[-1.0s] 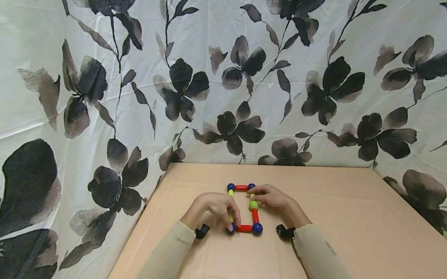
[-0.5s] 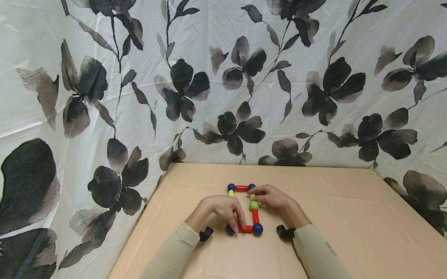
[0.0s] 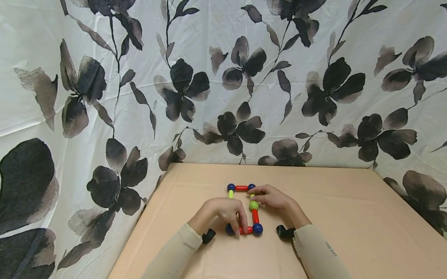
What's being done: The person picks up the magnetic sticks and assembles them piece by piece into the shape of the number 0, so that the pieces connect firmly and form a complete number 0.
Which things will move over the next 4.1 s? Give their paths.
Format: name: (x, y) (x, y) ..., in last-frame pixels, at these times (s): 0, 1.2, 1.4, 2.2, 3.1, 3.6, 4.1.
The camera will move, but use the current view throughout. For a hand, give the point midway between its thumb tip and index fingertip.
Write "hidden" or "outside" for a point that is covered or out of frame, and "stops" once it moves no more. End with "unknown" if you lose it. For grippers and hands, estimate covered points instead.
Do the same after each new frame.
left hand: (242, 235) (232, 198) (234, 204) stops

